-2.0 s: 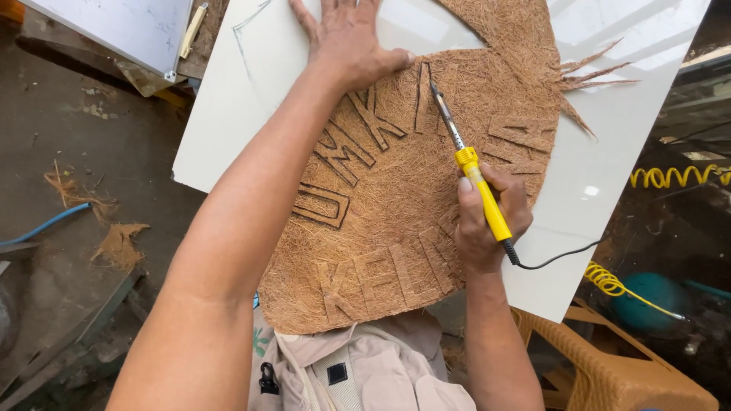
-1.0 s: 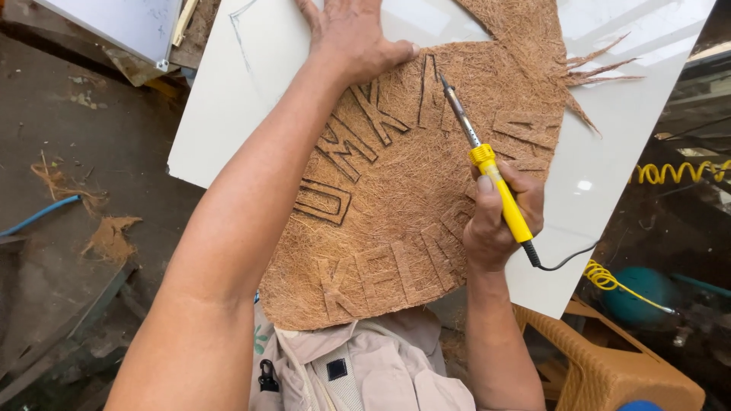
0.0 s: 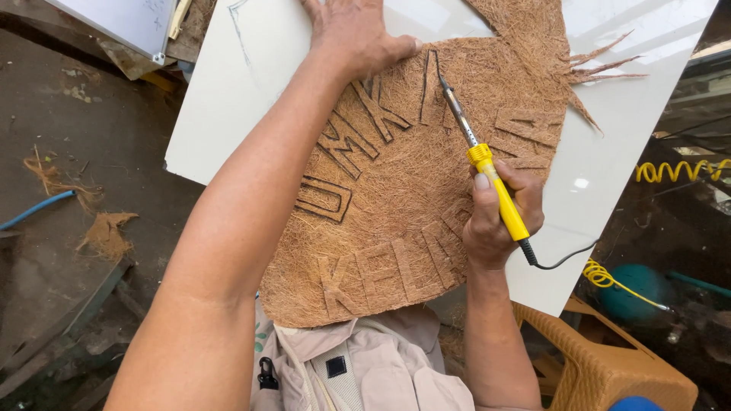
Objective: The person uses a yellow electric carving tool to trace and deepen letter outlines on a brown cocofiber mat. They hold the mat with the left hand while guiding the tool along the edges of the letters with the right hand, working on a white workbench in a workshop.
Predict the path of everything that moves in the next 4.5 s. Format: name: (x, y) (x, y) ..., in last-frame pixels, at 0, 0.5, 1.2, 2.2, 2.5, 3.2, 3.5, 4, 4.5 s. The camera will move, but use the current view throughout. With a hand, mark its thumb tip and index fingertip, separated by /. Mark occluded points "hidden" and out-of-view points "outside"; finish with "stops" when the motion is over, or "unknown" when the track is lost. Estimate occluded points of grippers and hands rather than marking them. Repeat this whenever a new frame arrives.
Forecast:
yellow electric carving tool: (483, 161) (508, 161) (535, 147) (499, 157) (497, 156) (494, 149) stops
right hand: (488, 177)/(497, 170) (515, 177)/(522, 170) (542, 149)/(552, 148) (508, 163)/(516, 160) (505, 162)/(514, 159) (501, 154)/(510, 152) stops

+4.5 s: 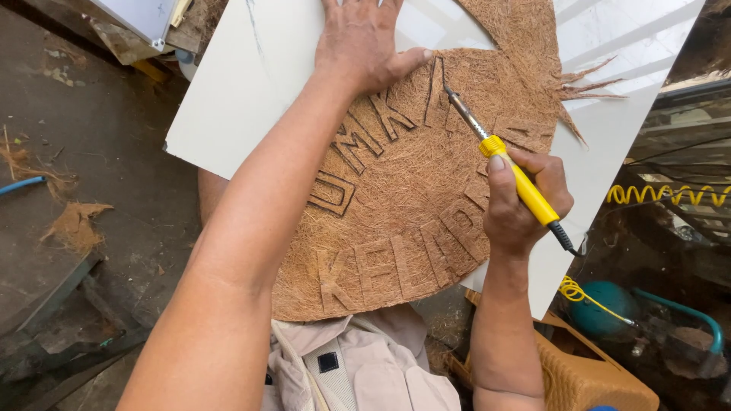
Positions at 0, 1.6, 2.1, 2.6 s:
yellow electric carving tool: (496, 152) (489, 176) stops
right hand: (502, 157)/(511, 156) (492, 187)/(505, 184) stops

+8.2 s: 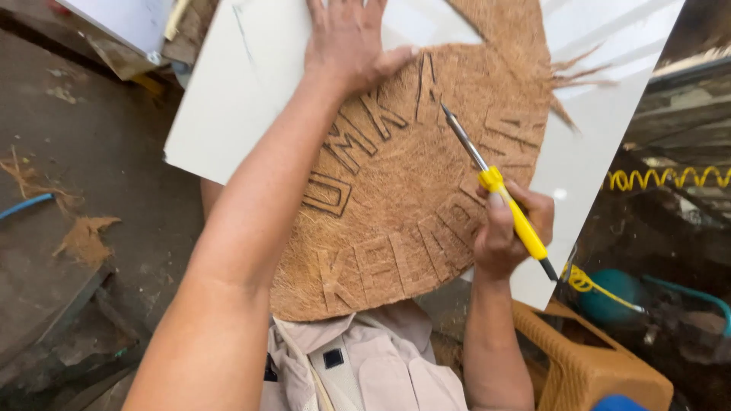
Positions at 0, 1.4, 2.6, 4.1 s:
brown cocofiber mat with letters: (409, 175) (444, 194) (446, 190) (446, 186)
left hand: (421, 50)/outside (380, 131)/(383, 101) (389, 114)/(387, 97) (387, 113)/(386, 99)

